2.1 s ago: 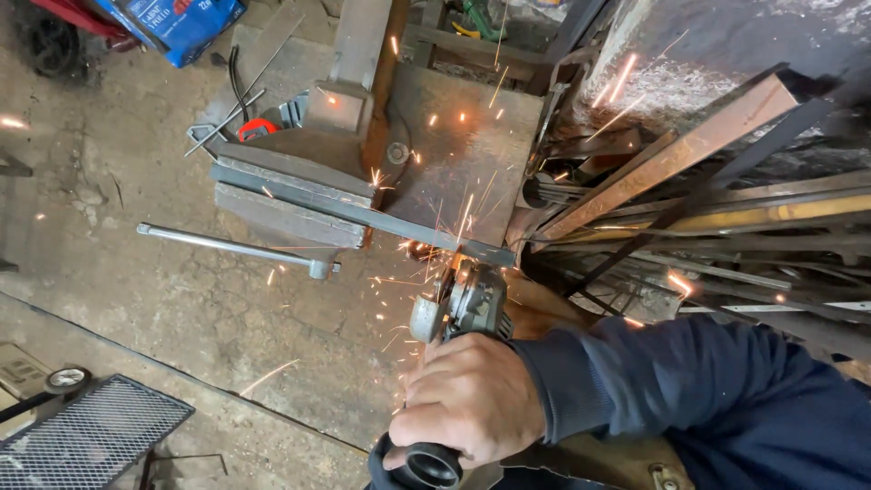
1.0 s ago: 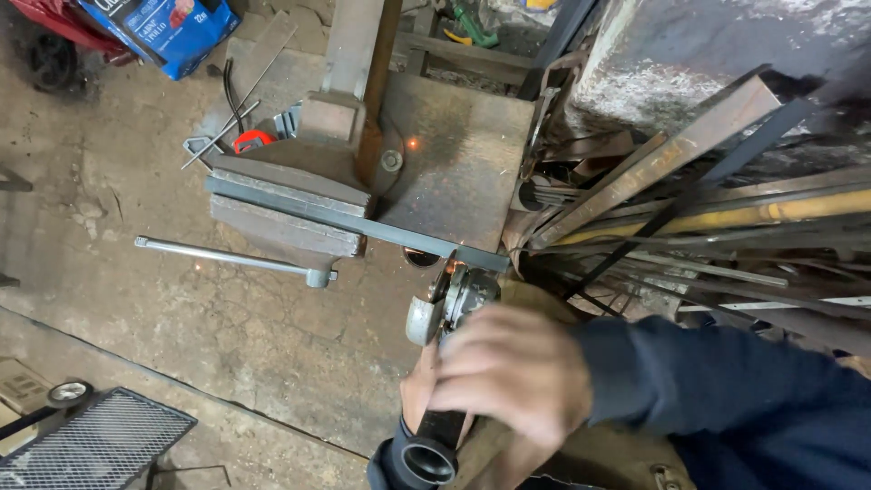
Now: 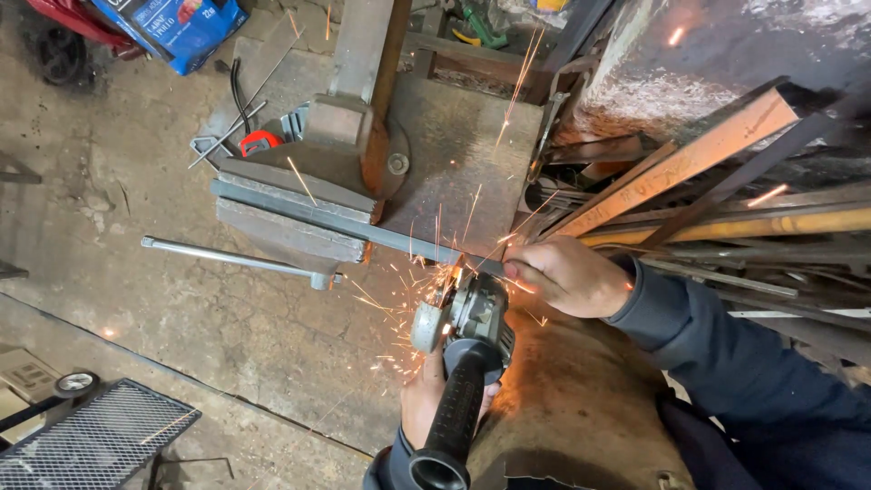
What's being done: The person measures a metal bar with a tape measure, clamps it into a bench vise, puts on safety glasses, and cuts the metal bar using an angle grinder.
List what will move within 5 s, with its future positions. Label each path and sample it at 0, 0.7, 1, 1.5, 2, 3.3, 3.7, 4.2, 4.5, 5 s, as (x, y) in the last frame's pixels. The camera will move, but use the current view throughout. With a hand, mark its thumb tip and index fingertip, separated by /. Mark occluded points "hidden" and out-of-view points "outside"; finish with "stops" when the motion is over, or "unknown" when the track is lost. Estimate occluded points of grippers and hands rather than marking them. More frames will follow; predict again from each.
black and orange angle grinder: (472, 333) (470, 333) (471, 332) (471, 328) (477, 371) (421, 357) (470, 337) (567, 304) (567, 284) (567, 313)
left hand: (494, 385)/(443, 330) (497, 384)/(443, 329) (498, 387)/(441, 334) (494, 385)/(451, 339) (472, 401)/(448, 350) (438, 399)/(405, 358) (486, 388)/(484, 354) (491, 373)/(513, 332) (495, 360)/(520, 318) (467, 381)/(511, 358)
right hand: (511, 271)/(508, 271) (513, 274)/(499, 269) (509, 274)/(501, 276) (510, 276)/(506, 271) (563, 286)/(548, 276) (504, 340)/(530, 329) (470, 420)/(466, 335) (598, 361)/(598, 272) (606, 349)/(602, 249) (601, 377)/(604, 291)

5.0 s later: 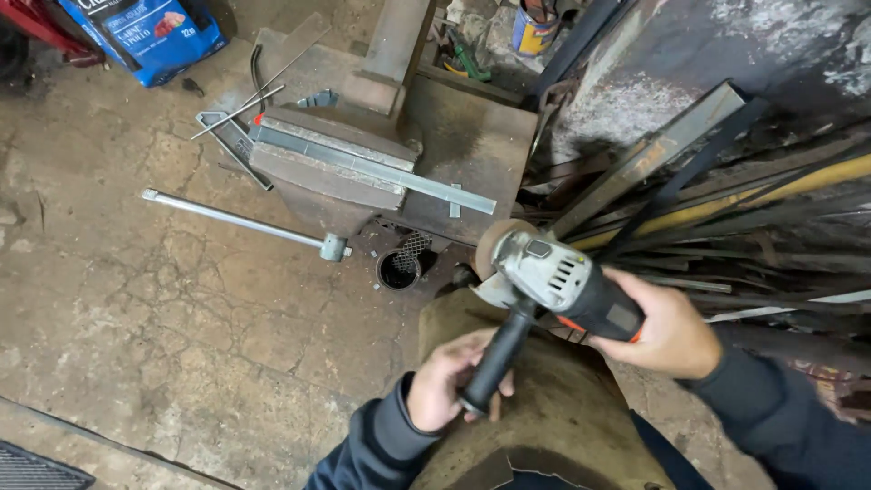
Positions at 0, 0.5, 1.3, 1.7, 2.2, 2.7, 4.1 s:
black and orange angle grinder: (565, 286) (430, 297) (314, 344) (364, 314) (383, 317) (396, 325) (429, 300)
left hand: (475, 346)/(512, 333) (491, 370)/(478, 327) (439, 368)/(423, 344) (450, 364)/(417, 309) (457, 388)/(433, 317) (438, 398)/(424, 390) (425, 369)/(413, 332)
right hand: (594, 345)/(594, 269) (490, 340)/(482, 294) (485, 395)/(478, 386) (557, 356)/(550, 330) (650, 351)/(655, 356) (551, 357)/(556, 331) (388, 374)/(372, 378)

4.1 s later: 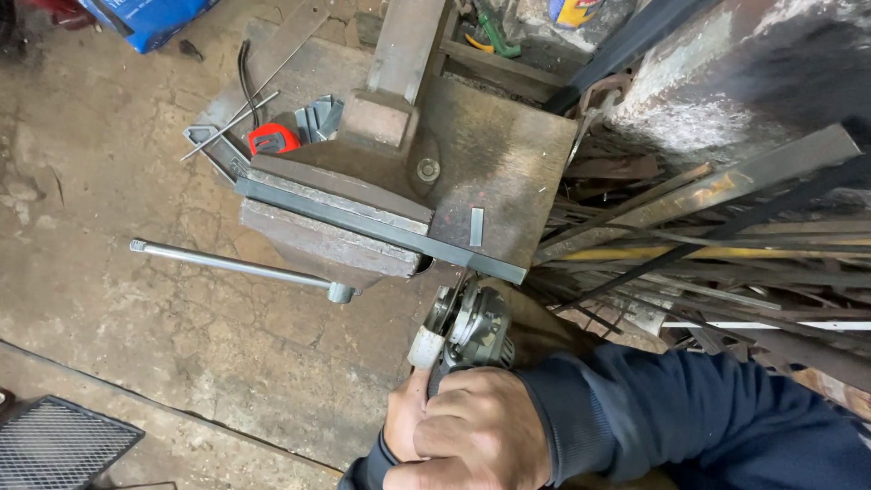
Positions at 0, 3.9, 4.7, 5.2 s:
black and orange angle grinder: (470, 340) (502, 327) (493, 312) (420, 364)
right hand: outside/(411, 477) (452, 475)/(449, 460) (428, 452)/(432, 435) (466, 463)/(478, 466)

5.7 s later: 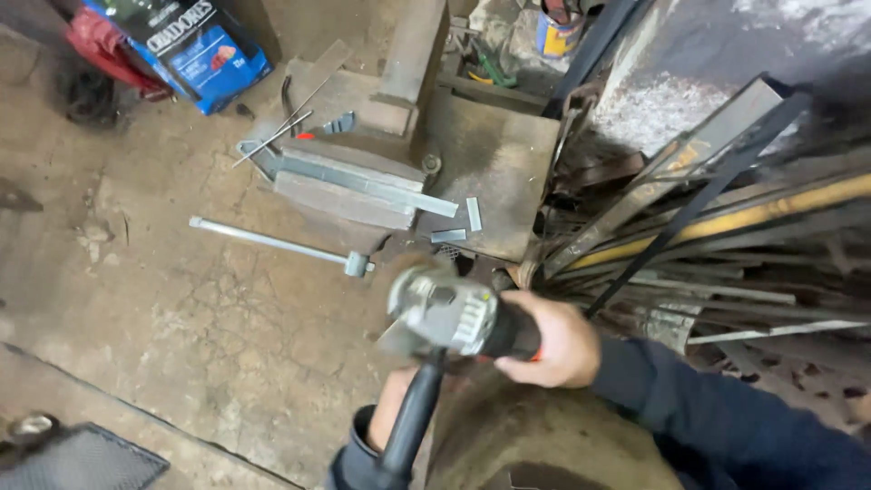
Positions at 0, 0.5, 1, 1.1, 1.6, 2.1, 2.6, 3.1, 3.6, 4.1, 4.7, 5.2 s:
black and orange angle grinder: (470, 320) (528, 266) (549, 270) (539, 265) (497, 280) (503, 278) (503, 286) (487, 302) (545, 301) (540, 273) (593, 263) (573, 177)
left hand: (443, 378)/(445, 348) (473, 340)/(490, 311) (512, 369)/(505, 308) (525, 380)/(509, 308) (521, 409)/(525, 350) (530, 391)/(526, 331) (531, 382)/(535, 324) (508, 393)/(501, 346) (512, 387)/(496, 367) (508, 363)/(502, 353) (530, 339)/(514, 333) (463, 336)/(454, 308)
right hand: (505, 365)/(496, 298) (581, 312)/(560, 236) (590, 327)/(601, 264) (561, 328)/(574, 276) (491, 334)/(507, 308) (522, 311)/(511, 296) (552, 354)/(537, 310) (489, 334)/(505, 303) (583, 339)/(609, 291) (588, 313)/(603, 255) (592, 331)/(618, 280) (546, 209)/(571, 184)

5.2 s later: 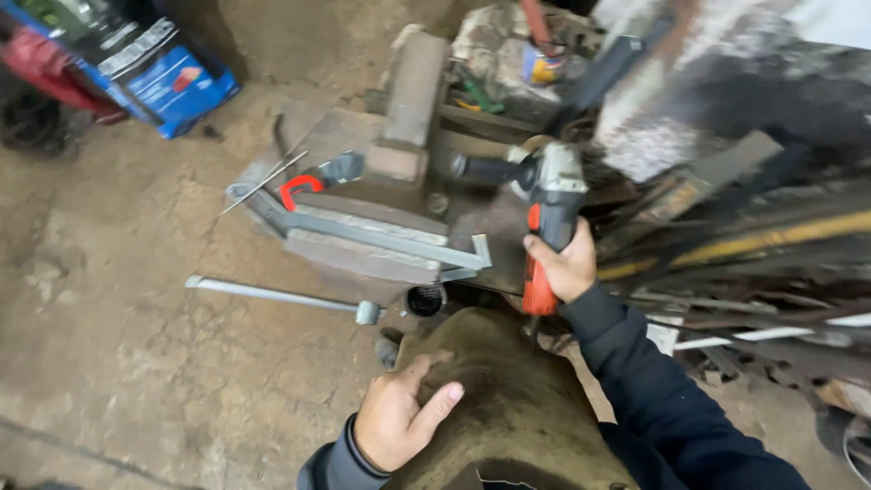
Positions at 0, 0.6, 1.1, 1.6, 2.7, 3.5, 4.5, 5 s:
black and orange angle grinder: (554, 211) (528, 198) (447, 204) stops
long grey metal bar: (385, 240) (385, 240) (385, 240) (371, 230) (383, 282) (451, 261) (435, 263) (401, 258)
steel vise handle: (282, 297) (282, 297) (282, 297) (269, 295) hidden (388, 325) (270, 297) (248, 299)
left hand: (456, 386)/(444, 352) (232, 333)/(237, 320) (273, 213)/(290, 216) (302, 215)/(312, 222) (281, 240)/(293, 245) (463, 260)/(470, 265) (448, 261)/(452, 264) (404, 224)/(429, 226)
right hand: (527, 240)/(550, 214) (517, 236)/(566, 217) (414, 341)/(426, 333) (211, 318)/(235, 260) (332, 275)/(329, 277) (332, 335)/(396, 327) (266, 313)/(267, 285) (154, 284)/(186, 287)

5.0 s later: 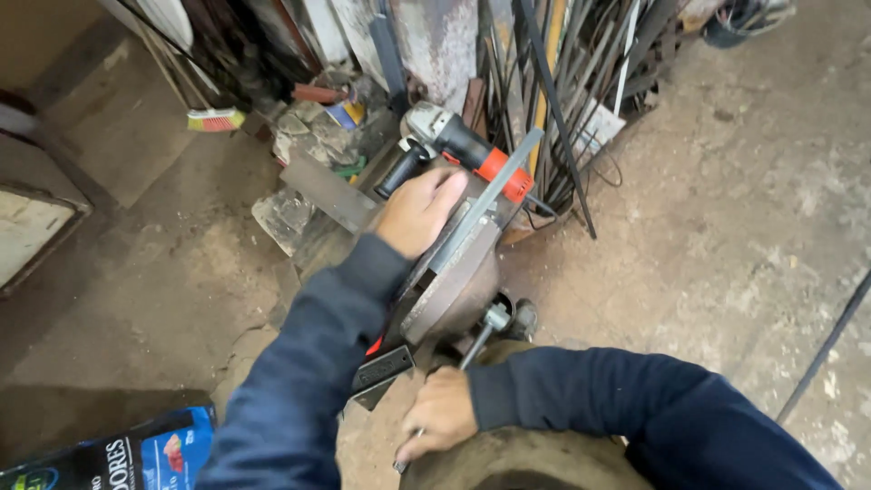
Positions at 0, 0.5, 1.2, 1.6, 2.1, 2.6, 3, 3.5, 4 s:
black and orange angle grinder: (465, 147) (465, 147) (438, 121) (479, 117) (592, 45) (604, 180) (584, 135) (568, 113) (559, 99)
long grey metal bar: (486, 200) (476, 149) stops
steel vise handle: (453, 381) (468, 344) (450, 306) stops
left hand: (462, 183)/(463, 181) (330, 248)/(336, 234) (310, 323)/(320, 289) (422, 417)/(443, 345) (612, 241)/(542, 205) (586, 274)/(550, 274) (605, 251)/(553, 254) (596, 223)/(560, 228) (588, 210)/(546, 217)
right hand: (406, 462)/(415, 446) (429, 450)/(439, 414) (458, 167)/(459, 120) (487, 144)/(479, 133) (617, 96)/(572, 74) (681, 265)/(630, 241) (670, 216)/(655, 210) (668, 193)/(649, 175) (658, 180)/(637, 157)

